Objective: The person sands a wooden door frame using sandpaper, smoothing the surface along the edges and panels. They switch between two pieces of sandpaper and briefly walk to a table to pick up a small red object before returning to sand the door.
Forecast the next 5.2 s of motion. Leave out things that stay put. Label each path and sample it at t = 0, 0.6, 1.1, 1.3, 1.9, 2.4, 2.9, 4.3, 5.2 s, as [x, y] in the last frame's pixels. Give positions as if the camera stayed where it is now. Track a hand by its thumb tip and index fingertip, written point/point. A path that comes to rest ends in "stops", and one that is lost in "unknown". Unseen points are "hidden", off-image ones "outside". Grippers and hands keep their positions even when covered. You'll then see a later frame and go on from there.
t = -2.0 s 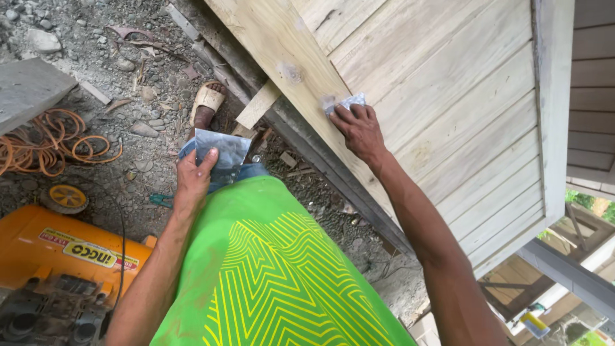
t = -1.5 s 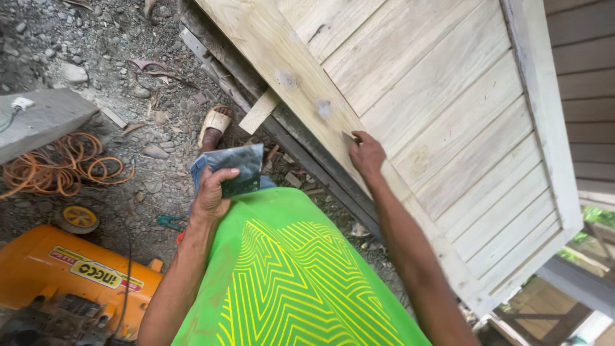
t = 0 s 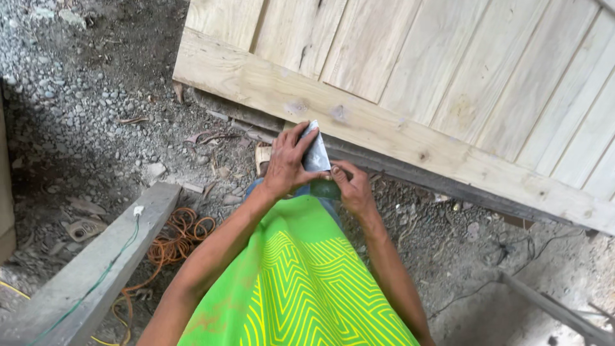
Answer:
flat metal putty scraper: [315, 153] [391, 213] [418, 245] [401, 241] [414, 296] hidden hidden hidden [476, 325]
flat metal putty scraper: [325, 187] [391, 217] [424, 249] [435, 275] [427, 292] [405, 284] [401, 268] [359, 237] [471, 327]
left hand: [325, 178]/[313, 128] [383, 240]/[396, 204] [437, 284]/[406, 210] [410, 251]/[398, 228] [432, 322]/[425, 283] [419, 320]/[406, 280] [412, 307]/[397, 271] [369, 266]/[367, 242] [466, 344]/[490, 309]
right hand: [335, 170]/[331, 167] [418, 210]/[408, 208] [438, 253]/[439, 253] [454, 277]/[455, 276] [434, 292]/[440, 289] [414, 286]/[419, 282] [411, 270]/[417, 266] [368, 236]/[375, 235] [470, 340]/[471, 330]

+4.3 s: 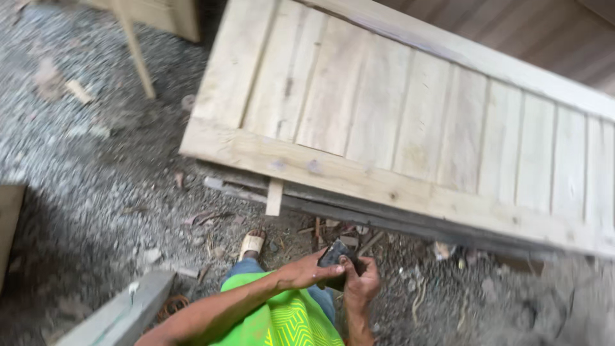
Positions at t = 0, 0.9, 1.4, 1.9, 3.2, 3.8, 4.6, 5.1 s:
flat metal putty scraper: [338, 261] outside outside outside outside outside outside outside
left hand: [343, 270]/[343, 259] outside/[483, 328] outside outside outside outside outside outside
right hand: [346, 258]/[354, 259] outside outside outside outside outside outside outside

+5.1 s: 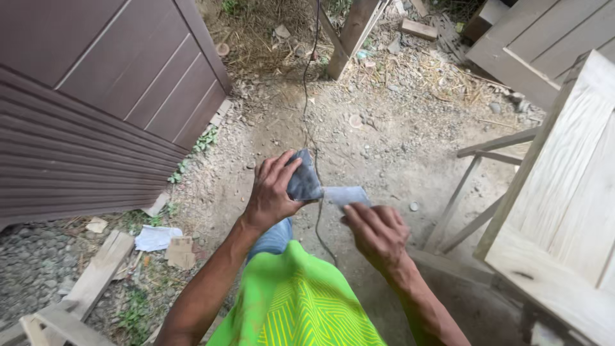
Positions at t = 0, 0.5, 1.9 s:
flat metal putty scraper: [303, 178] [291, 96] outside
flat metal putty scraper: [346, 196] [392, 83] outside
left hand: [315, 204]/[297, 163] [300, 112]/[298, 88] [361, 1]/[351, 1]
right hand: [346, 220]/[349, 210] [412, 68]/[409, 73] outside

